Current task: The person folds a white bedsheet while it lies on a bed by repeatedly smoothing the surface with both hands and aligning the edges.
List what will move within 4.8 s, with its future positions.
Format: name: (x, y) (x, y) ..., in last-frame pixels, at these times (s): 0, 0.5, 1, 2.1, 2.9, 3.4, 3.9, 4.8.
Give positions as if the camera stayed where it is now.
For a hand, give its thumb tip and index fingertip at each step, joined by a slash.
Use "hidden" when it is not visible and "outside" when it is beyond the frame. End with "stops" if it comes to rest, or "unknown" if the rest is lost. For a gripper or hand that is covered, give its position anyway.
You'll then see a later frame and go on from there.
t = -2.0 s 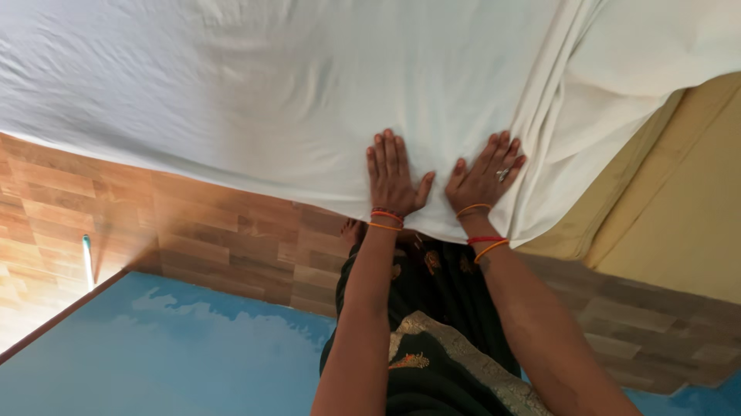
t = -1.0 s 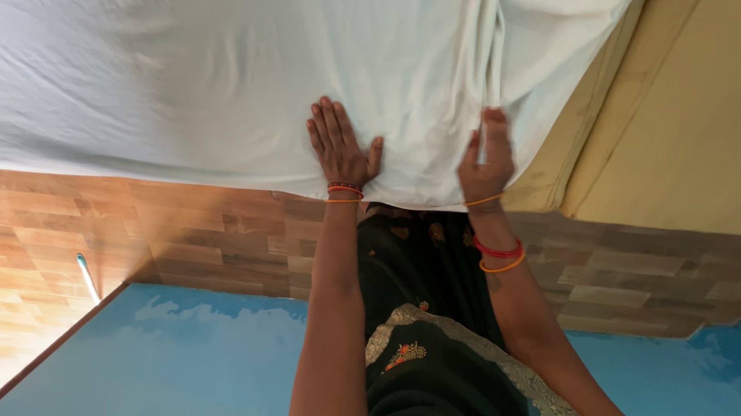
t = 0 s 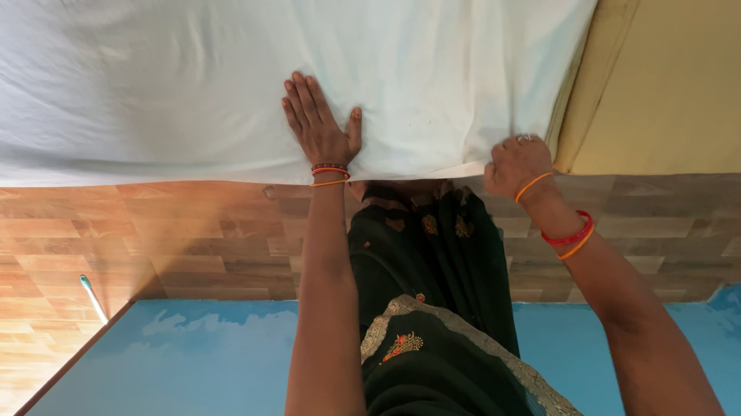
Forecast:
white bedsheet: (301, 81) (313, 87) (312, 90) (292, 68) (303, 71) (297, 76) (289, 77) (324, 46)
left hand: (355, 104)/(304, 78) (352, 107)/(305, 80) (403, 189)/(409, 167) (356, 183)/(360, 159) (361, 217)/(361, 208) (337, 168)/(337, 141) (285, 163)/(286, 142) (421, 79)/(366, 55)
right hand: (494, 164)/(503, 162) (489, 202)/(499, 202) (495, 196)/(504, 205) (468, 181)/(461, 169) (458, 214)/(464, 206) (433, 183)/(435, 158) (444, 176)/(441, 170) (490, 118)/(517, 83)

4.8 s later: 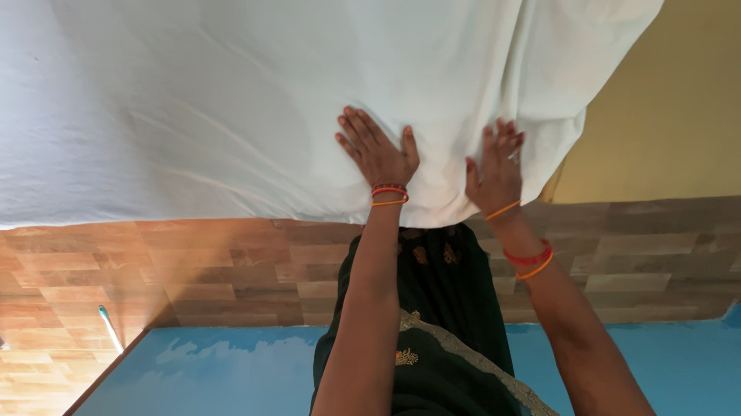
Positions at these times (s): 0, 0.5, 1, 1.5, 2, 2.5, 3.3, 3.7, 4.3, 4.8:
white bedsheet: (318, 104) (326, 65) (315, 54) (319, 65) (336, 90) (365, 108) (346, 105) (350, 105) (358, 105) (353, 109)
left hand: (406, 127)/(355, 111) (404, 125)/(357, 109) (404, 125)/(356, 108) (403, 124)/(354, 108) (405, 123)/(357, 109) (468, 119)/(424, 105) stops
right hand: (470, 158)/(490, 128) (494, 130)/(523, 97) (494, 130)/(521, 97) (495, 129)/(522, 96) (495, 128)/(523, 95) (527, 139)/(533, 117) (523, 116)/(535, 116) (523, 110)/(544, 97) (559, 97)/(543, 101) (576, 100)/(573, 94)

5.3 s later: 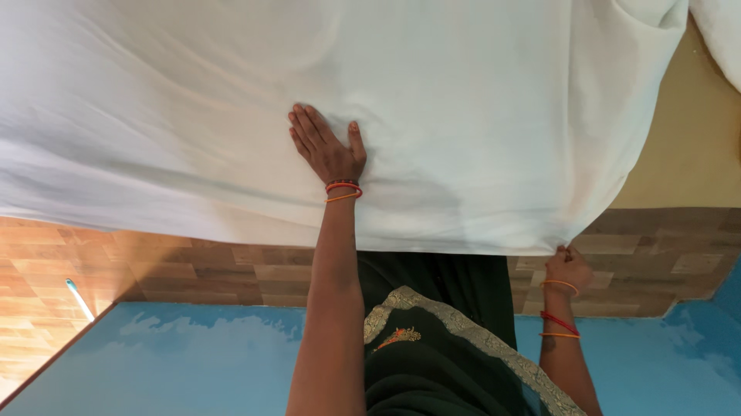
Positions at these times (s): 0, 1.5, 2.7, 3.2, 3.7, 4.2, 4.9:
white bedsheet: (336, 116) (381, 57) (384, 110) (375, 114) (414, 110) (459, 104) (460, 100)
left hand: (349, 121)/(304, 106) (348, 117)/(301, 101) (475, 152)/(436, 111) (511, 151)/(482, 117) (527, 131)/(487, 108) (524, 130)/(488, 109) (512, 129)/(485, 109)
right hand: (563, 246)/(568, 239) (548, 101)/(580, 65) (552, 98)/(586, 61) (549, 96)/(583, 60) (548, 96)/(584, 58) (568, 118)/(582, 83) (548, 132)/(552, 127)

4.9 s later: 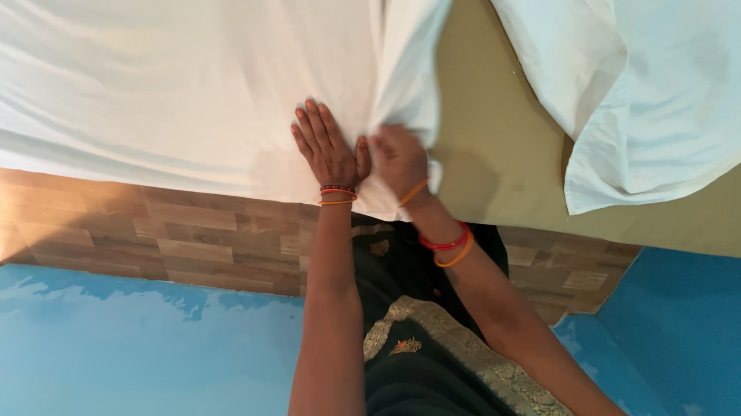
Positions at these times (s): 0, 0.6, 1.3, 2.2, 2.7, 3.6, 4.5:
white bedsheet: (278, 92) (280, 99) (351, 99) (325, 101) (316, 107) (387, 115) (392, 91)
right hand: (374, 140)/(379, 135) (421, 102)/(425, 87) (515, 148)/(512, 147) (385, 203)/(378, 190) (470, 127)/(478, 115) (471, 181)/(481, 149) (535, 118)/(564, 78)

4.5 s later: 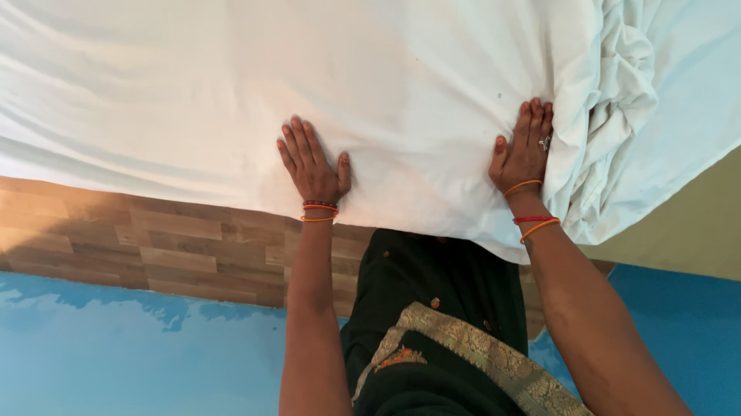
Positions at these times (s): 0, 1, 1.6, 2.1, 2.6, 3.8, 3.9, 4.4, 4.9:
white bedsheet: (370, 110) (362, 98) (428, 113) (447, 123) (443, 112) (577, 135) (592, 138) (542, 135) (503, 146)
left hand: (342, 151)/(302, 124) (461, 173)/(444, 141) (473, 158)/(446, 128) (473, 158)/(449, 129) (472, 159)/(452, 130) stops
right hand: (502, 139)/(527, 105) (500, 139)/(525, 107) (498, 144)/(518, 112) (579, 151)/(644, 125) (733, 211)/(731, 185) (649, 142)/(668, 117) (668, 155)/(703, 128) (650, 192)/(651, 182) (612, 288)/(611, 283)

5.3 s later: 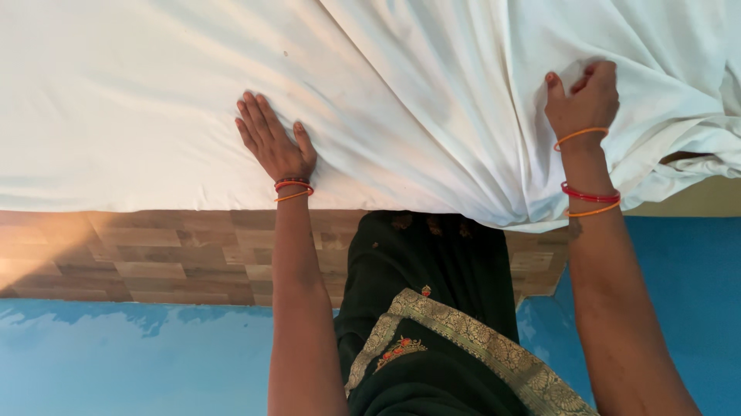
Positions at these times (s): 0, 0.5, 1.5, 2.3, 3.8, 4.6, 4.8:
white bedsheet: (370, 104) (373, 106) (367, 104) (365, 99) (365, 78) (380, 29) (377, 23)
left hand: (295, 121)/(256, 94) (293, 119)/(258, 93) (384, 221)/(385, 208) (395, 227)/(395, 222) (462, 190)/(472, 149) (483, 80)/(443, 36) (483, 79)/(443, 34)
right hand: (552, 77)/(585, 72) (649, 117)/(652, 116) (522, 217)/(513, 203) (528, 231)/(528, 227) (507, 124)/(528, 90) (503, 129)/(522, 96) (523, 125)/(536, 91)

